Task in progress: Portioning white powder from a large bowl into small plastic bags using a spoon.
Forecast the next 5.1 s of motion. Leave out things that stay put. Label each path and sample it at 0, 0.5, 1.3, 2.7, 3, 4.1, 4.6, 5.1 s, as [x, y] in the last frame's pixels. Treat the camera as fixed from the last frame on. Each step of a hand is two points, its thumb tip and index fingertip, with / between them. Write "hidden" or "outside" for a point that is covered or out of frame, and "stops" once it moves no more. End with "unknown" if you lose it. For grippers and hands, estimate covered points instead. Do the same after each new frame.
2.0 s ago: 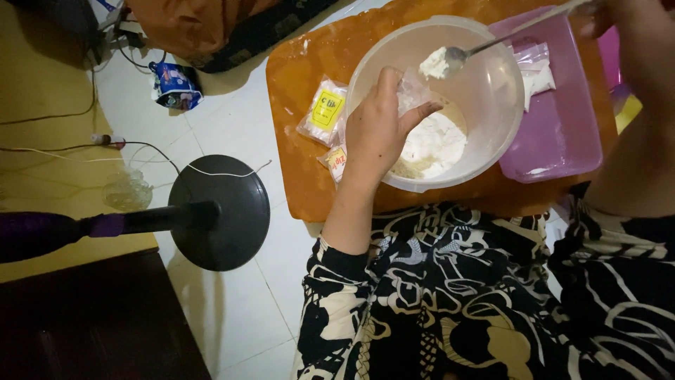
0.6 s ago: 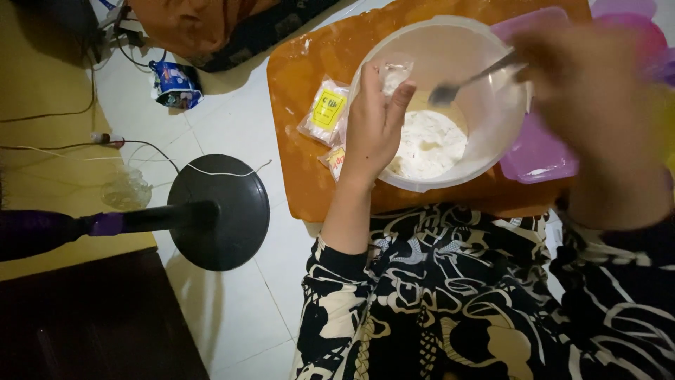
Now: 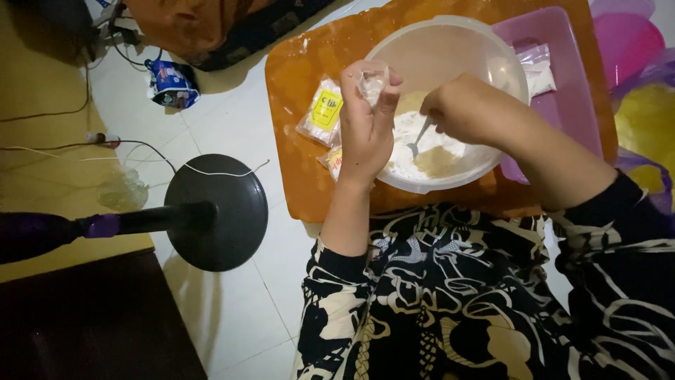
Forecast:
metal spoon: [424, 129] [473, 49] [476, 54] [438, 96] [427, 120] [496, 36] [466, 73] [471, 72]
small clear zip bag with white powder: [372, 87] [389, 86] [409, 89] [395, 90] [392, 87] [409, 89] [407, 88] [403, 86]
left hand: [392, 88]/[385, 68] [408, 91]/[396, 69] [435, 99]/[404, 79] [425, 96]/[397, 85] [418, 92]/[396, 81] [433, 98]/[398, 81] [431, 97]/[400, 79] [425, 93]/[399, 87]
right hand: [440, 114]/[430, 115] [536, 10]/[527, 11] [556, 13]/[538, 5] [462, 90]/[447, 74] [441, 105]/[432, 105] outside/[594, 32] [506, 45]/[500, 43] [542, 76]/[533, 82]

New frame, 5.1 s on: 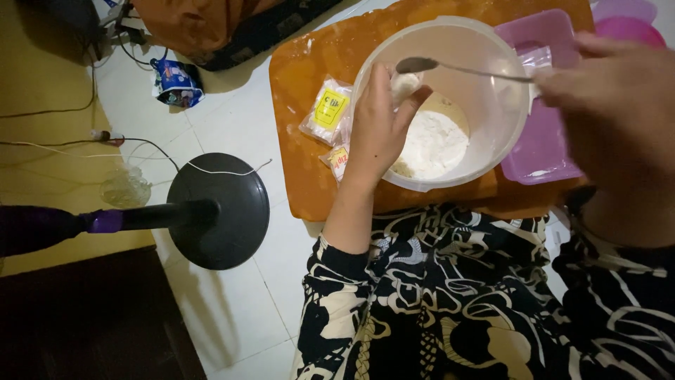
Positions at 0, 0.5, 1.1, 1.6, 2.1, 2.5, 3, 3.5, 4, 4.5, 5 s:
metal spoon: [475, 72] [478, 79] [452, 129] [459, 136] stops
small clear zip bag with white powder: [406, 84] [402, 85] [405, 86] [405, 83] [430, 80] [430, 86] [426, 90] [423, 91] [424, 94] [429, 98] [423, 108]
left hand: [429, 92]/[402, 85] [433, 95]/[400, 85] [433, 93]/[403, 82] [435, 93]/[397, 76] [419, 86]/[413, 78] [416, 85]/[414, 86] [414, 85]/[410, 85] [410, 83]/[408, 88] [412, 85]/[408, 89] [421, 95]/[416, 79] [417, 104]/[408, 89]
right hand: [546, 77]/[536, 83] [510, 73]/[497, 46] [479, 118]/[481, 124] [452, 63]/[450, 54] [454, 69]/[456, 65] [451, 72]/[454, 70] [447, 77]/[451, 75] [440, 88]/[446, 81] [442, 88]/[446, 80] [441, 92]/[447, 85] [427, 100]/[434, 96]

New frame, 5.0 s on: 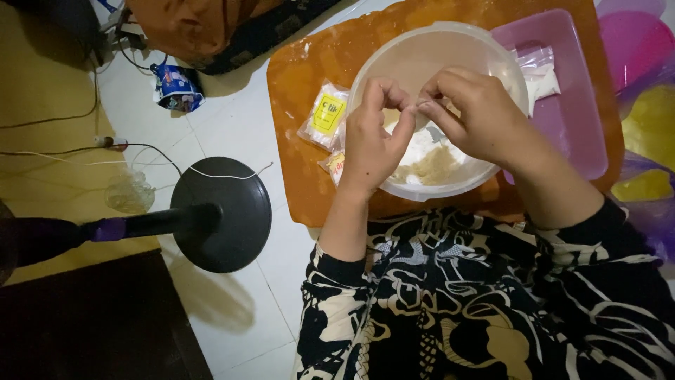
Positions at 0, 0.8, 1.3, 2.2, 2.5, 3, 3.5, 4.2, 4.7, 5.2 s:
small clear zip bag with white powder: [418, 114] [418, 110] [422, 110] [554, 86] [514, 105] [519, 96] [519, 96] hidden hidden hidden
left hand: [411, 112]/[402, 98] [403, 105]/[379, 112] [405, 106]/[384, 111] [398, 100]/[386, 89] [397, 99]/[388, 93] [389, 102]/[379, 97] [362, 107]/[347, 100] [327, 128]/[325, 125] [351, 142]/[345, 136] [337, 133]/[336, 126]
right hand: [422, 107]/[429, 102] [436, 100]/[443, 103] [442, 98]/[445, 102] [585, 79]/[585, 78] [537, 96]/[534, 93] [509, 111]/[521, 92] [394, 160]/[395, 143] [426, 120]/[430, 120] [421, 133]/[424, 128] [424, 129]/[427, 126]

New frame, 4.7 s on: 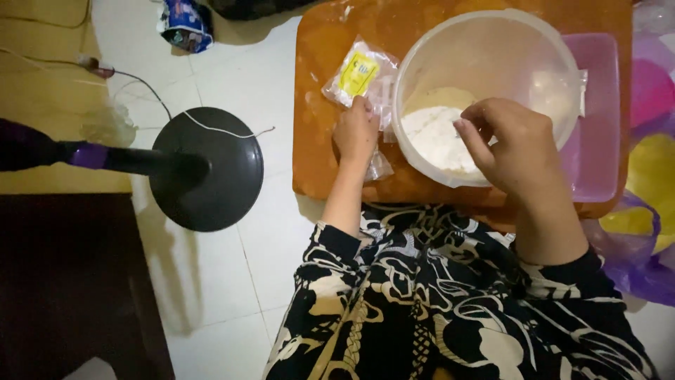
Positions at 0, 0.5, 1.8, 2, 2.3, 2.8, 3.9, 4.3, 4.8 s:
small clear zip bag: hidden [370, 99] [490, 82] [487, 90] [495, 81] [500, 87] [498, 74] [503, 69] [499, 77]
left hand: [371, 118]/[367, 110] [366, 103]/[366, 96] [486, 83]/[484, 78] [485, 85]/[488, 83] [486, 87]/[490, 85] [503, 93]/[495, 94] [498, 81]/[486, 68] [486, 70]/[490, 44] [502, 104]/[513, 34]
right hand: [464, 122]/[469, 118] [469, 119]/[473, 116] [506, 86]/[507, 79] [499, 97]/[499, 81] [505, 92]/[505, 73] [499, 97]/[506, 74] [533, 86]/[510, 96] [529, 85]/[516, 95] [529, 91]/[499, 96]

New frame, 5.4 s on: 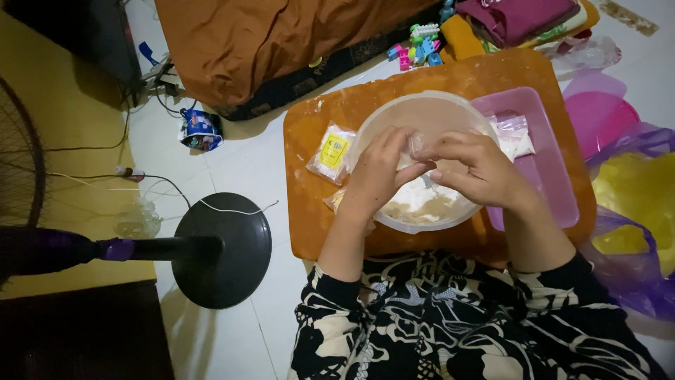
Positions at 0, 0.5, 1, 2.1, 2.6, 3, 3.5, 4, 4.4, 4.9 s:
metal spoon: [437, 183] [437, 183] [435, 185] [426, 140] [433, 136] [438, 133] [447, 128] [430, 144] [419, 173] [448, 116]
small clear zip bag: [416, 148] [386, 133] [382, 130] [380, 133] [405, 142] [408, 145] [402, 142] [387, 134] [387, 135] [394, 136]
left hand: [431, 166]/[416, 131] [405, 132]/[389, 121] [399, 132]/[386, 115] [401, 141]/[386, 121] [421, 150]/[402, 132] [424, 153]/[404, 135] [418, 147]/[403, 137] [403, 142]/[393, 122] [408, 143]/[396, 124] [415, 145]/[398, 126]
right hand: [432, 171]/[419, 164] [435, 155]/[433, 137] [455, 205]/[440, 196] [457, 123]/[457, 119] unknown

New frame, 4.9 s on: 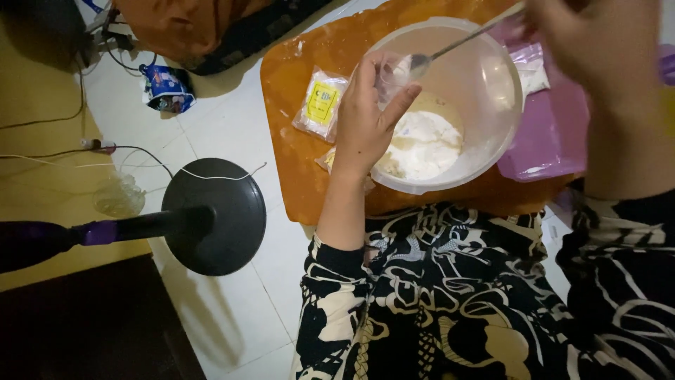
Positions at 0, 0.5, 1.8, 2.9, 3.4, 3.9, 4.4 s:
metal spoon: [464, 40] hidden [448, 130] hidden hidden [494, 31] [462, 64]
small clear zip bag: [391, 76] [402, 81] [392, 76] [407, 82] [407, 83] [409, 82] [398, 80]
left hand: [419, 86]/[396, 63] [426, 92]/[396, 64] [416, 83]/[397, 69] [430, 94]/[401, 72] [432, 97]/[401, 74] [432, 96]/[402, 75] [422, 88]/[410, 67]

